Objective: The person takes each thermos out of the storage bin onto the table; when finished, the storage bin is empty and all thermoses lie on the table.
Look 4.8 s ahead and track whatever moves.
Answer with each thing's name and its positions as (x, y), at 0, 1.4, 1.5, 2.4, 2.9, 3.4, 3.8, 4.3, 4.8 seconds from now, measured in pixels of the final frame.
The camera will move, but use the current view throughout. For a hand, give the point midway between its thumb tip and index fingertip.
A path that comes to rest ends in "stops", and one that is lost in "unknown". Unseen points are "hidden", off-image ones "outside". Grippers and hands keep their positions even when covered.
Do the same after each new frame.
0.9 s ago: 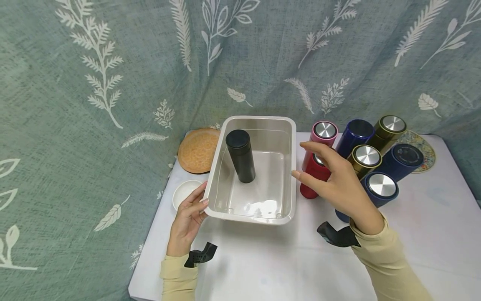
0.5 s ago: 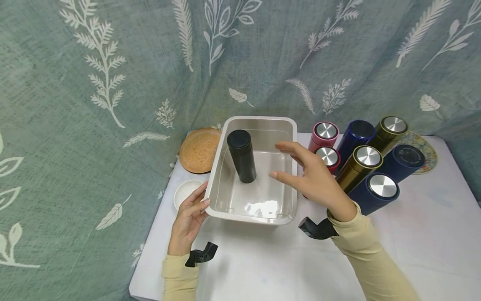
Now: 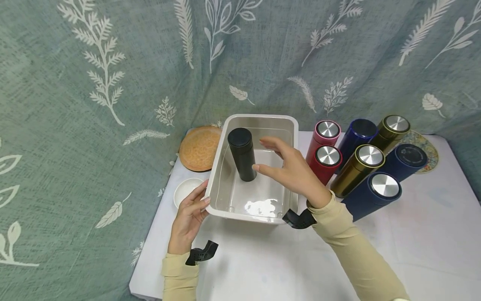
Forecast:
black thermos: (243, 155) (244, 155) (244, 155) (245, 154) (246, 155) (249, 150) (255, 150) (288, 152) (337, 166)
right hand: (249, 153) (232, 139) (231, 139) (230, 138) (231, 138) (234, 133) (242, 131) (280, 135) (331, 152)

